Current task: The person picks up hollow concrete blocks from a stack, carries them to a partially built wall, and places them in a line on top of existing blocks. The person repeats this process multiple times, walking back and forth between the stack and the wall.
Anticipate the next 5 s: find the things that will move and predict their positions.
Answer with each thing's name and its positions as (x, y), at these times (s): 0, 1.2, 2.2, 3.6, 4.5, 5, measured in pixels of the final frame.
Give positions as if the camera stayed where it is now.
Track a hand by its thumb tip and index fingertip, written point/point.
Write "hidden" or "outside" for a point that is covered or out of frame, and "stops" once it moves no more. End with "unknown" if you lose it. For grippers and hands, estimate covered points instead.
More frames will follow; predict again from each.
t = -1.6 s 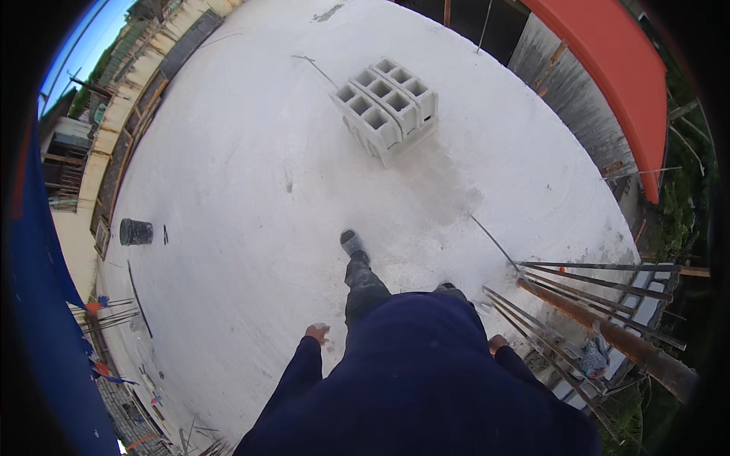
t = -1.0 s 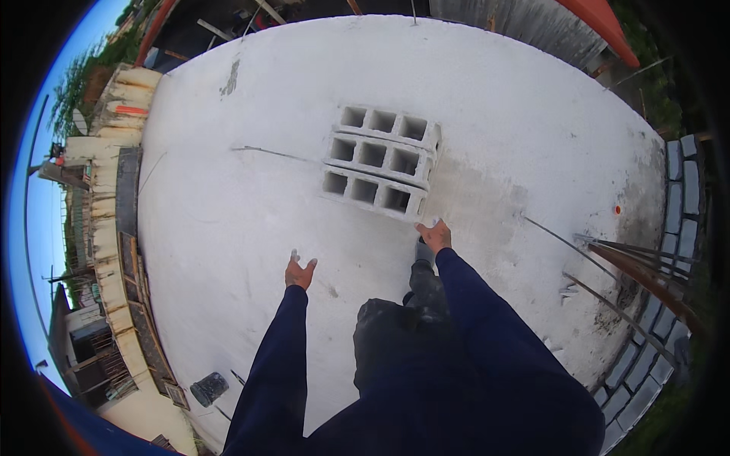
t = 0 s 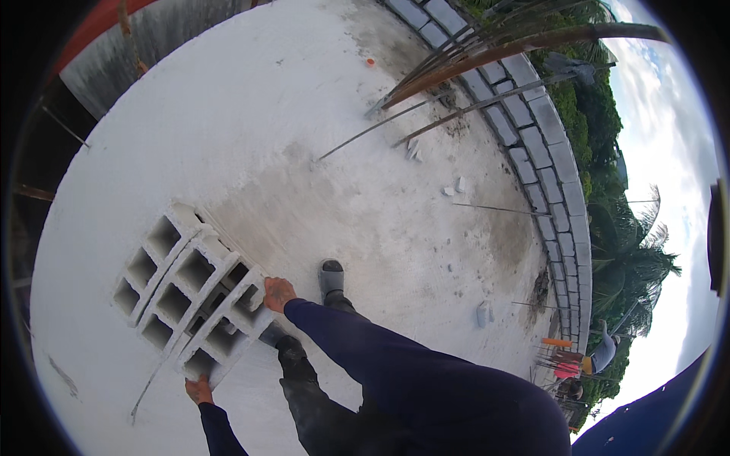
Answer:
gray hollow concrete block: (226, 333) (563, 204) (541, 75) (500, 16) outside outside
left hand: (202, 374)/(193, 368) (535, 167)/(527, 159) (515, 55)/(508, 52) outside outside unknown
right hand: (269, 297)/(270, 292) (563, 250)/(563, 257) (556, 105)/(557, 110) (522, 52)/(509, 49) (593, 10)/(594, 18) (614, 13)/(615, 14)

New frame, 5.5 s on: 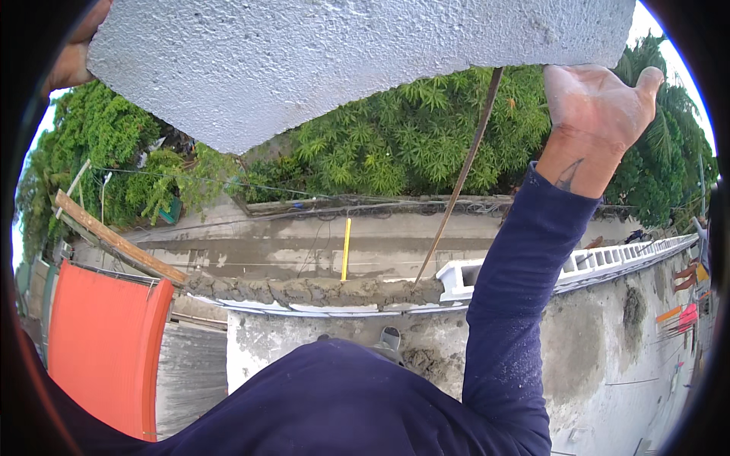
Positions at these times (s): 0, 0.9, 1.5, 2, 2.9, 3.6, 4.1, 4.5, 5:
gray hollow concrete block: (342, 57) (380, 253) (374, 294) (376, 294) (372, 291) (388, 286) (390, 289) (400, 294) (395, 295)
left hand: (137, 7)/outside (301, 261)/(302, 256) (308, 302)/(304, 293) (316, 296)/(311, 288) (326, 294)/(323, 289) (339, 295)/(334, 292) (347, 294)/(338, 295) (352, 303)/(341, 295) (348, 302)/(337, 295)
right hand: (658, 70)/(595, 17) (469, 287)/(448, 272) (444, 313)/(428, 301) (432, 318)/(421, 308) (446, 317)/(447, 314) (429, 281)/(439, 281) (434, 287)/(444, 285) (443, 294)/(456, 285) (445, 292)/(458, 284)

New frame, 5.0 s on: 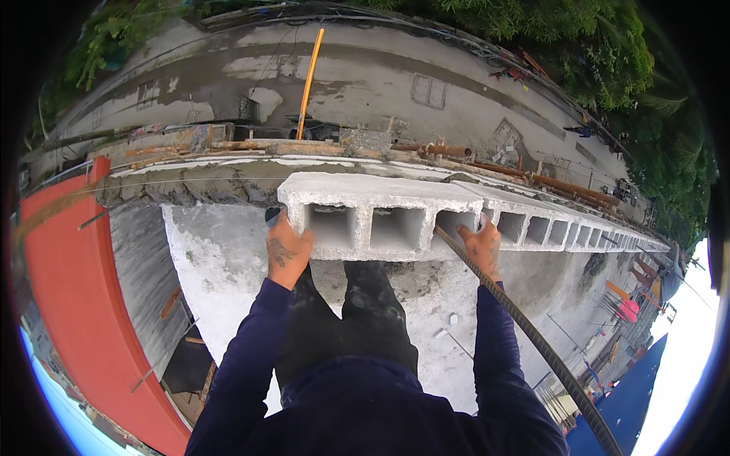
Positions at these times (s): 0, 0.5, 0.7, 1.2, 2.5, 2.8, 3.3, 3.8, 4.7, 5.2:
left hand: (309, 230)/(290, 209) (310, 219)/(286, 204) (308, 212)/(289, 205) (306, 214)/(291, 210) (313, 209)/(295, 211) (311, 212)/(295, 212) (305, 209)/(289, 211) stops
right hand: (461, 227)/(479, 216) (453, 219)/(474, 207) (452, 217)/(474, 208) (452, 223)/(472, 212) (454, 218)/(475, 213) (456, 220)/(473, 215) (452, 218)/(468, 217) stops

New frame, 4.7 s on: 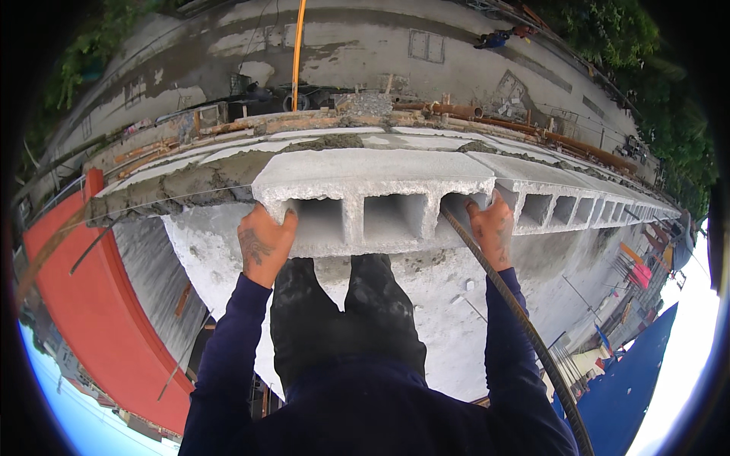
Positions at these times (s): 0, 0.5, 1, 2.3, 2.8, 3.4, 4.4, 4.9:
gray hollow concrete block: (383, 205) (384, 199) (389, 194) (384, 190) (384, 192) (382, 193) (384, 202) (387, 199)
left hand: (292, 209)/(276, 208) (294, 205)/(277, 203) (303, 214)/(279, 201) (297, 206)/(278, 195) (299, 207)/(276, 193) (297, 207)/(278, 193) (297, 210)/(272, 189) (304, 209)/(284, 194)
right hand: (468, 201)/(488, 190) (465, 197)/(485, 190) (468, 197)/(490, 183) (463, 190)/(484, 177) (463, 192)/(487, 179) (464, 192)/(486, 179) (525, 209)/(515, 230) (514, 190)/(505, 205)

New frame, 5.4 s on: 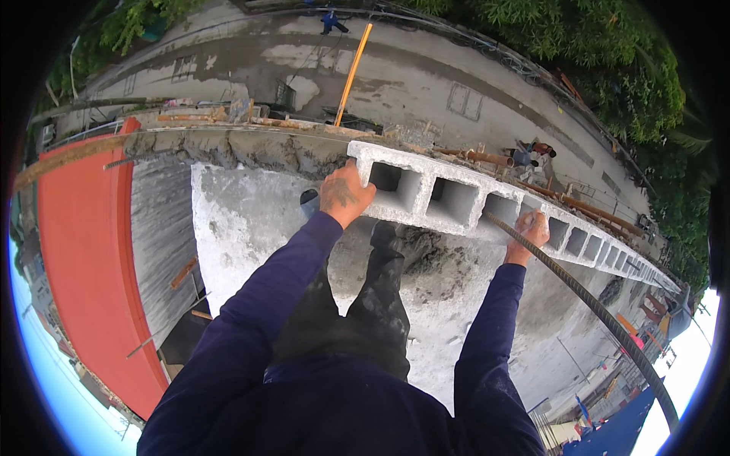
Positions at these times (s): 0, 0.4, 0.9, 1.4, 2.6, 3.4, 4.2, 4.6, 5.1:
left hand: (368, 185)/(352, 174) (366, 186)/(351, 174) (362, 178)/(337, 155) (220, 237)/(209, 235) (247, 185)/(254, 180) (383, 172)/(402, 142) (372, 169)/(397, 148) (410, 171)/(433, 147) (444, 185)/(462, 168)
right hand: (539, 210)/(532, 217) (559, 224)/(549, 240) (542, 226)/(532, 235) (438, 298)/(438, 305) (414, 344)/(403, 352) (328, 361)/(324, 367) (380, 190)/(360, 202) (389, 224)/(396, 228) (330, 193)/(364, 168)

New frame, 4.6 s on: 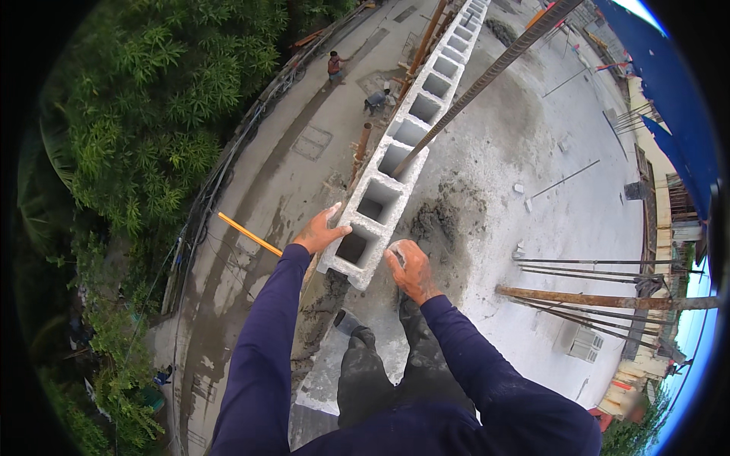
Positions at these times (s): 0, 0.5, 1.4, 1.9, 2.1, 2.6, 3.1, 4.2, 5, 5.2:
left hand: (349, 230)/(336, 205) (366, 204)/(357, 184) (300, 221)/(290, 207) (289, 341)/(285, 342) (381, 316)/(375, 315) (444, 219)/(437, 222) (542, 107)/(533, 106) (612, 242)/(610, 239) (590, 340)/(587, 341) (587, 339)/(584, 341)
right hand: (384, 258)/(389, 253) (351, 296)/(338, 266) (389, 316)/(387, 293) (500, 362)/(501, 368) (540, 296)/(536, 295) (590, 230)/(585, 232) (592, 242)/(586, 252) (591, 318)/(588, 317) (584, 334)/(580, 333) (583, 334)/(579, 334)

